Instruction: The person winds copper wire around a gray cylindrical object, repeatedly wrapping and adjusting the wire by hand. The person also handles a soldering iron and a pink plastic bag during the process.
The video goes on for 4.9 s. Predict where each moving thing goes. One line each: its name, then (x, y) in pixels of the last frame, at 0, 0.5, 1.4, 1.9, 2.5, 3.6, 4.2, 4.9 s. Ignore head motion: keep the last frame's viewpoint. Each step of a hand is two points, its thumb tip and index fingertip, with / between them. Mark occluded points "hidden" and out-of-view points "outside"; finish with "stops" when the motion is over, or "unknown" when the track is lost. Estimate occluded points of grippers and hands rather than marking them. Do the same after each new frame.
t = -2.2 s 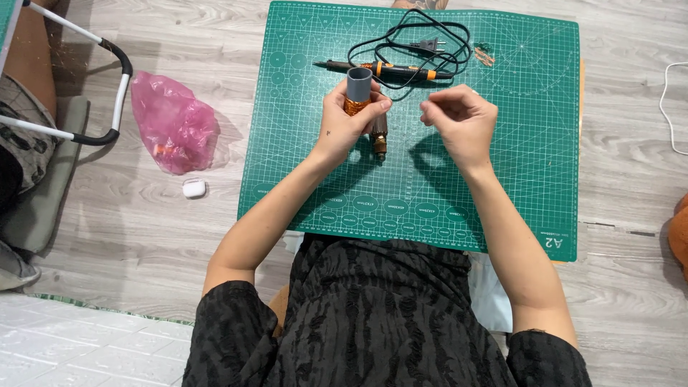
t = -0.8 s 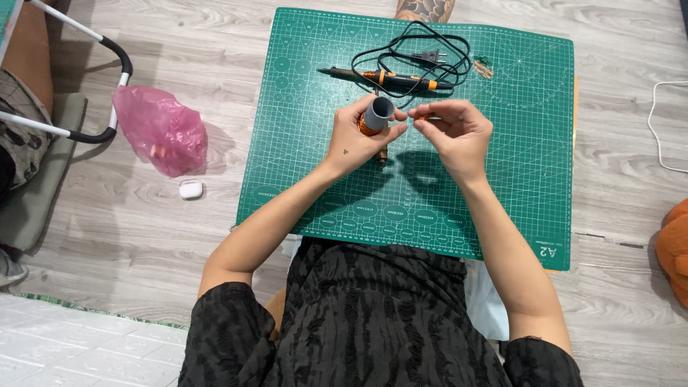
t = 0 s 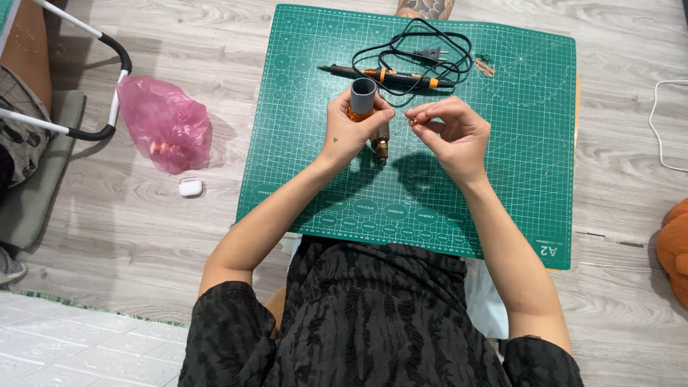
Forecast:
gray plastic tube wound with copper wire: (361, 100) (373, 108) (364, 96) (351, 86) (341, 81) (328, 69) (260, 39) (324, 70)
small copper wire coil: (416, 120) (424, 114) (408, 132) (414, 130) (420, 127) hidden hidden hidden
left hand: (393, 111)/(383, 106) (397, 128)/(389, 120) (395, 109)/(381, 100) (388, 103)/(372, 98) (375, 90)/(362, 82) (359, 74)/(344, 75) (292, 41)/(275, 40) (357, 76)/(340, 73)
right hand: (413, 125)/(426, 114) (420, 114)/(425, 111) (402, 136)/(408, 133) (419, 117)/(416, 100) (414, 135)/(408, 122) (455, 90)/(467, 81) (460, 90)/(466, 84) (471, 94)/(481, 79)

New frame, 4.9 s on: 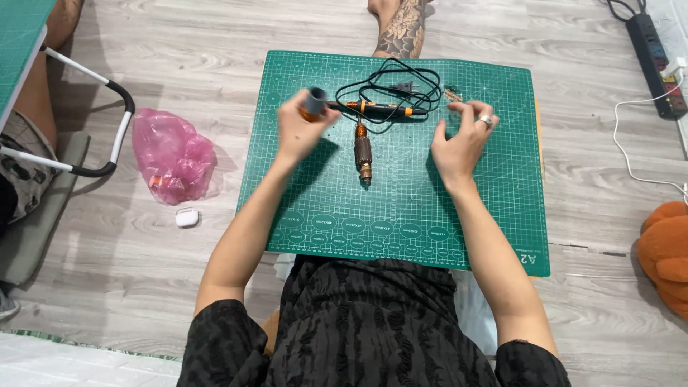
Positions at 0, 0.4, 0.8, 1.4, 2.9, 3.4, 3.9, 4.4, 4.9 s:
gray plastic tube wound with copper wire: (313, 104) (365, 143) (354, 132) (350, 124) (371, 138) (381, 163) (374, 133) (381, 159) (377, 141)
small copper wire coil: hidden (462, 121) (462, 121) (462, 121) (462, 121) (462, 121) (433, 140) (411, 155) hidden
left hand: (343, 108)/(328, 106) (385, 157)/(377, 146) (380, 147)/(368, 141) (367, 120)/(360, 135) (380, 142)/(374, 125) (384, 166)/(384, 154) (378, 136)/(378, 121) (390, 164)/(392, 150) (382, 148)/(389, 124)
right hand: (443, 121)/(449, 108) (377, 155)/(377, 144) (374, 158)/(373, 141) (383, 151)/(370, 154) (388, 156)/(379, 156) (394, 146)/(392, 147) (390, 150)/(384, 152) (395, 148)/(390, 148) (397, 144)/(387, 144)

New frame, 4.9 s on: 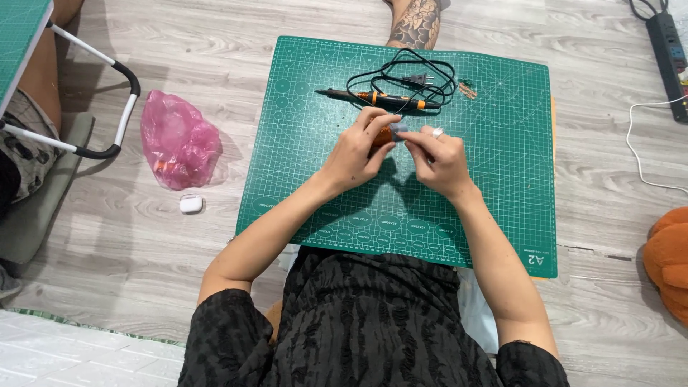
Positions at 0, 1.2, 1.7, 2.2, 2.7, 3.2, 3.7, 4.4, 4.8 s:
gray plastic tube wound with copper wire: (387, 133) (387, 134) (391, 139) (383, 132) (374, 144) (375, 137) stops
small copper wire coil: hidden hidden (423, 153) (423, 150) (417, 146) (411, 142) (406, 139) stops
left hand: (392, 141)/(401, 116) (394, 143)/(402, 118) (396, 138)/(405, 128) (390, 132)/(399, 119) (403, 156)/(383, 153) (400, 139)/(389, 145) (397, 144)/(383, 142) (397, 138)/(383, 140) (395, 138)/(390, 135)
right hand: (408, 137)/(398, 137) (402, 145)/(396, 150) (395, 145)/(400, 157) (400, 142)/(398, 150) (394, 151)/(389, 157) (393, 148)/(387, 145) (400, 146)/(393, 138) (405, 142)/(396, 137) (406, 140)/(397, 134)

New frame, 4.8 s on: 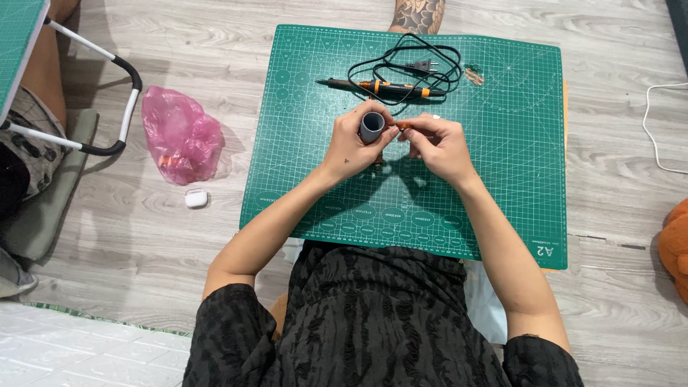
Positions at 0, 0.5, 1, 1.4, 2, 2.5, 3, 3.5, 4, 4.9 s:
gray plastic tube wound with copper wire: (371, 127) (367, 125) (369, 126) (368, 126) (371, 128) (371, 126) (365, 120) (361, 116) (366, 121) (368, 121)
small copper wire coil: (403, 126) (402, 125) (402, 128) (401, 126) (408, 130) (404, 133) (399, 135) (400, 141) (399, 142) (403, 137)
right hand: (408, 129)/(398, 123) (407, 128)/(409, 117) (412, 128)/(410, 121) (402, 133)/(406, 121) (406, 129)/(407, 121) (407, 131)/(403, 124) (408, 130)/(404, 130) (409, 135)/(407, 143) (403, 134)/(404, 144) (409, 133)/(409, 137)

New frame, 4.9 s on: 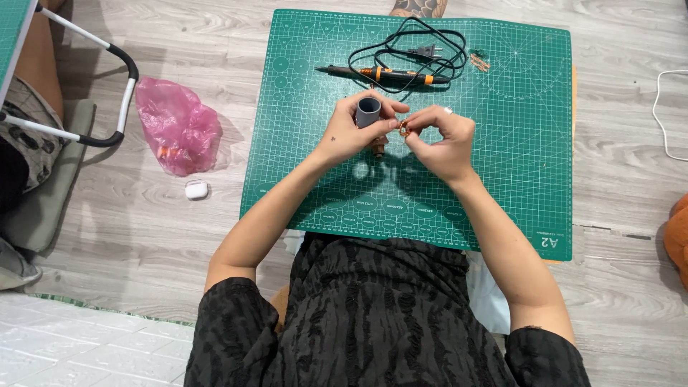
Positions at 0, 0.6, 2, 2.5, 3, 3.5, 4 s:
gray plastic tube wound with copper wire: (368, 112) (366, 113) (372, 116) (374, 122) stops
small copper wire coil: (404, 128) (409, 132) (419, 113) (412, 121) (405, 129) (418, 113) (424, 107)
left hand: (397, 122)/(394, 115) (393, 128)/(390, 115) (399, 122)/(395, 108) (402, 132)/(401, 123) (393, 126)/(394, 127) stops
right hand: (410, 124)/(410, 129) (411, 133)/(416, 130) (412, 119)/(418, 110) (415, 121)/(414, 114) (405, 140)/(403, 128) (409, 122)/(415, 110) (425, 107)/(429, 98)

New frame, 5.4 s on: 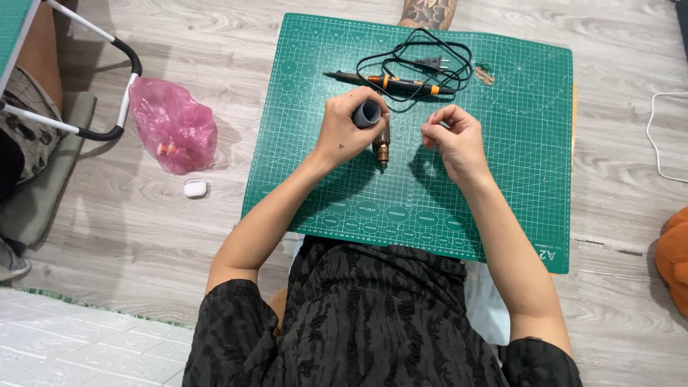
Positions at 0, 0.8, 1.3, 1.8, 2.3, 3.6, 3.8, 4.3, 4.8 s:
gray plastic tube wound with copper wire: (367, 114) (353, 102) (341, 95) (339, 93) (351, 100) (288, 68) (281, 66) (278, 63) (268, 62)
small copper wire coil: hidden hidden (427, 129) (430, 120) (432, 112) (421, 126) (408, 141) hidden hidden
left hand: (384, 116)/(387, 112) (372, 100)/(374, 99) (362, 90)/(363, 88) (357, 90)/(358, 87) (369, 100)/(371, 97) (315, 60)/(308, 64) (305, 56)/(301, 59) (303, 54)/(298, 57) (293, 53)/(288, 56)
right hand: (424, 126)/(434, 124) (440, 126)/(435, 122) (431, 120)/(438, 108) (432, 119)/(438, 104) (434, 119)/(443, 102) (424, 126)/(419, 118) (409, 141)/(402, 125) (403, 160)/(392, 158) (463, 108)/(466, 99)

